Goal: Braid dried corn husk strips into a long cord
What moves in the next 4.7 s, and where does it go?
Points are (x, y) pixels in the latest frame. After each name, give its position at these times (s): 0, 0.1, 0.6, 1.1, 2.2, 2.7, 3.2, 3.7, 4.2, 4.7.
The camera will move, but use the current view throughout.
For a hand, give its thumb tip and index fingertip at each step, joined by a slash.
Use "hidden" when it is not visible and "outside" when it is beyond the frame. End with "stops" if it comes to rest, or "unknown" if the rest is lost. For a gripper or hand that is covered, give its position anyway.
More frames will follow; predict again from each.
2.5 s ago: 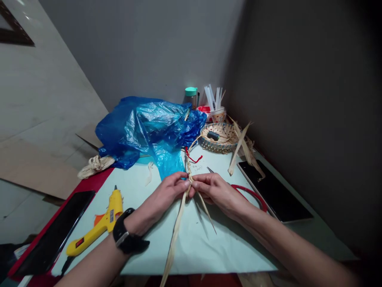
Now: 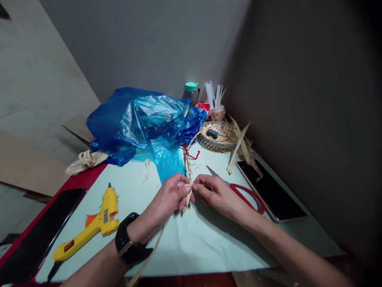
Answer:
long corn husk strip: (238, 146) (238, 146) (239, 144) (249, 140) (238, 176) (236, 226) (206, 245) (203, 248) (190, 246) (190, 244)
left hand: (193, 185)/(192, 186) (193, 183)/(193, 186) (195, 185)/(191, 190) (195, 184)/(190, 189) (195, 184)/(193, 189) (194, 183)/(197, 188) (195, 185)/(193, 193) (195, 185)/(194, 189) (192, 184)/(193, 183) (187, 187)/(188, 195)
right hand: (194, 185)/(196, 198) (194, 186)/(196, 197) (240, 147)/(234, 143) (250, 132)/(251, 132) (211, 151)/(212, 158) (204, 183)/(206, 194) (197, 200)/(199, 208) (196, 198)/(195, 205) (192, 181)/(193, 194) (190, 185)/(191, 194)

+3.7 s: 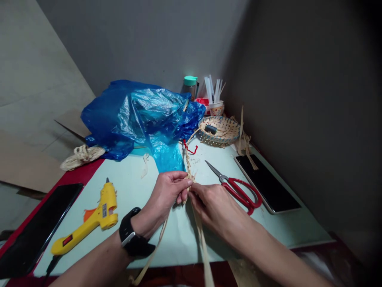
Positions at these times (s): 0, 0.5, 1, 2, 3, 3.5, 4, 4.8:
long corn husk strip: (202, 239) (189, 238) (189, 237) (195, 235) (221, 229) hidden hidden hidden
left hand: (194, 179)/(194, 183) (191, 178)/(192, 178) (186, 181)/(187, 189) (191, 178)/(193, 180) (195, 181)/(192, 184) (195, 183)/(193, 183) (191, 184)/(190, 181) (191, 194)/(194, 199)
right hand: (196, 192)/(194, 198) (191, 175)/(192, 188) (189, 179)/(190, 188) (193, 177)/(193, 185) (203, 186)/(204, 192) (196, 201)/(189, 199) (190, 180)/(194, 194) (190, 184)/(192, 198)

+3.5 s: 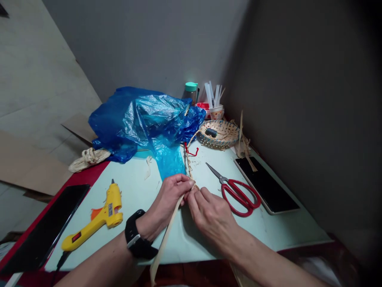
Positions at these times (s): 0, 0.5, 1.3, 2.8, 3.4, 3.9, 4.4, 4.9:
tapered corn husk strip: (248, 157) (248, 157) (248, 157) (248, 157) (248, 157) (247, 157) (246, 156) (265, 114)
left hand: (195, 184)/(193, 184) (192, 185)/(191, 182) (191, 194)/(195, 199) (196, 186)/(192, 190) (193, 187)/(192, 191) (194, 184)/(189, 190) stops
right hand: (197, 201)/(189, 199) (190, 181)/(194, 195) (190, 185)/(192, 198) (191, 187)/(194, 189) (200, 186)/(200, 194) (238, 149)/(233, 150) (242, 138)/(241, 136) (265, 107)/(258, 112)

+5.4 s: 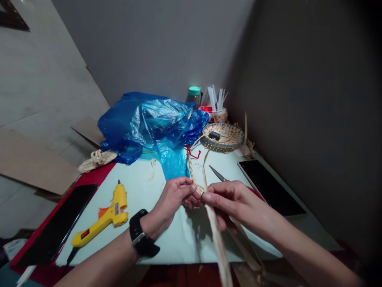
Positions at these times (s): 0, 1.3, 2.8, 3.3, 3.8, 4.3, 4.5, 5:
tapered corn husk strip: (214, 223) (195, 229) (188, 227) (184, 245) (187, 255) (179, 252) (180, 253) (181, 261)
left hand: (198, 186)/(197, 190) (199, 183)/(195, 186) (193, 181)/(191, 188) (196, 184)/(194, 192) (196, 186)/(194, 192) (189, 188)/(189, 193) (188, 188)/(188, 190) (190, 190)/(193, 188)
right hand: (204, 191)/(208, 206) (195, 205)/(200, 235) (194, 180)/(198, 186) (204, 186)/(204, 195) (196, 215)/(187, 213) (186, 185)/(189, 200) (187, 188)/(189, 202) (191, 188)/(194, 204)

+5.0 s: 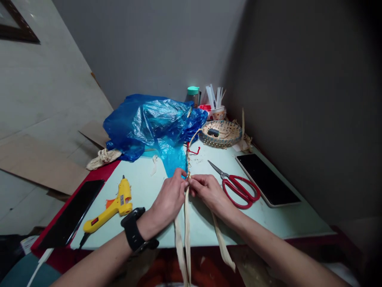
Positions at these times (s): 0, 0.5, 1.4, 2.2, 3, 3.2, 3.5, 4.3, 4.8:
tapered corn husk strip: (178, 239) (165, 234) (168, 220) (161, 229) (163, 229) (163, 229) (165, 229) (171, 226) hidden
left hand: (188, 181)/(191, 180) (187, 178)/(185, 188) (190, 174)/(190, 179) (196, 182)/(195, 185) (194, 176)/(189, 175) (189, 174)/(186, 174) (190, 175)/(190, 176) (191, 179)/(189, 187) (190, 183)/(192, 187)
right hand: (189, 180)/(192, 195) (191, 179)/(188, 192) (190, 178)/(189, 194) (193, 176)/(194, 192) (192, 178)/(193, 191) (192, 176)/(192, 189) (194, 173)/(195, 187) (192, 176)/(195, 192) (193, 176)/(195, 190)

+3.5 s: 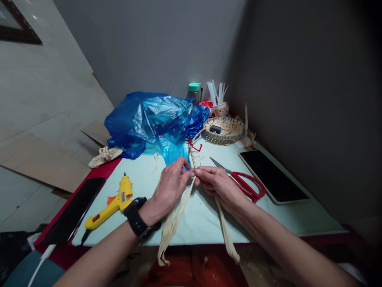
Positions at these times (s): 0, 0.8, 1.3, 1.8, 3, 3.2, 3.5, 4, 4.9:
left hand: (192, 171)/(192, 173) (193, 175)/(191, 184) (191, 179)/(194, 184) (195, 192)/(201, 186) (198, 177)/(196, 182) (199, 177)/(197, 184) (199, 180)/(199, 184) (197, 177)/(196, 178) (196, 180)/(195, 178)
right hand: (195, 169)/(197, 183) (194, 172)/(198, 188) (195, 172)/(197, 186) (193, 174)/(190, 181) (197, 177)/(194, 175) (205, 183)/(209, 191) (210, 194)/(203, 194) (205, 205)/(195, 195) (190, 182)/(190, 185)

